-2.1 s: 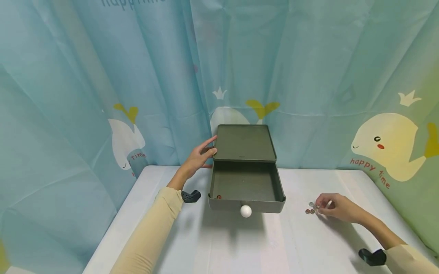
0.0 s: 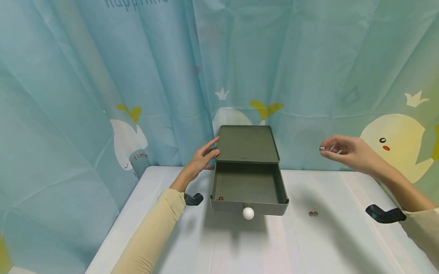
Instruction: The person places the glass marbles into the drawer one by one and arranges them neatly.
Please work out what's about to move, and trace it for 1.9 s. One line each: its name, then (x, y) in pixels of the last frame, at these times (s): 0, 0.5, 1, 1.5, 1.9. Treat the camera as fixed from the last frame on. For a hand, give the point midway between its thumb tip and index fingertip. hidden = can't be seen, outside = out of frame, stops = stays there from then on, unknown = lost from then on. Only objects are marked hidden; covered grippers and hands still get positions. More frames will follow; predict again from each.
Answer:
dark glass marble: (322, 148) (320, 147) (314, 146) (300, 144) (286, 144)
right hand: (323, 153) (321, 151) (315, 151) (302, 149) (288, 148)

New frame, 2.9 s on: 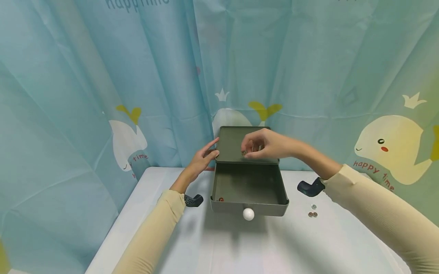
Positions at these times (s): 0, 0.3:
dark glass marble: (244, 154) (234, 158)
right hand: (245, 157) (235, 162)

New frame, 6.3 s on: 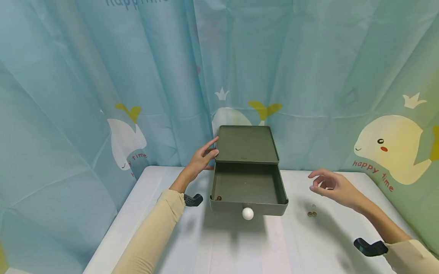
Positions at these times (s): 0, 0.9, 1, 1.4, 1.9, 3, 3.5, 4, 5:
clear glass marble: (313, 206) (313, 206) (313, 206) (313, 206) (313, 206) (313, 205) (316, 203) (314, 191) (307, 164)
right hand: (311, 185) (314, 199) (313, 201) (313, 205) (313, 208) (313, 209) (316, 207) (315, 195) (308, 168)

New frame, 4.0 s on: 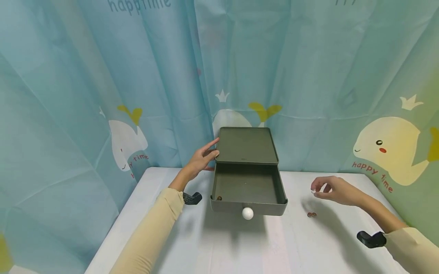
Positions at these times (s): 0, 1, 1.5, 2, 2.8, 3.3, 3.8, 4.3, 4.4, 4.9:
clear glass marble: (313, 191) (306, 164) (300, 154) (291, 151) (271, 151) (254, 157) (237, 164) (229, 169) (229, 169) (224, 194)
right hand: (314, 196) (307, 169) (301, 159) (293, 156) (272, 154) (255, 159) (236, 168) (229, 172) stops

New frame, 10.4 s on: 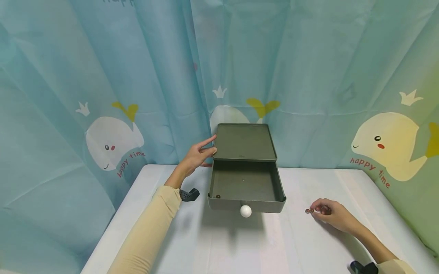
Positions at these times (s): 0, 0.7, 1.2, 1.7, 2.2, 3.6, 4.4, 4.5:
reddish glass marble: (311, 211) (312, 210) (314, 203) (313, 200) (313, 192) (311, 168) (294, 156) (291, 154)
right hand: (313, 213) (313, 213) (317, 207) (315, 204) (315, 197) (314, 172) (297, 160) (295, 158)

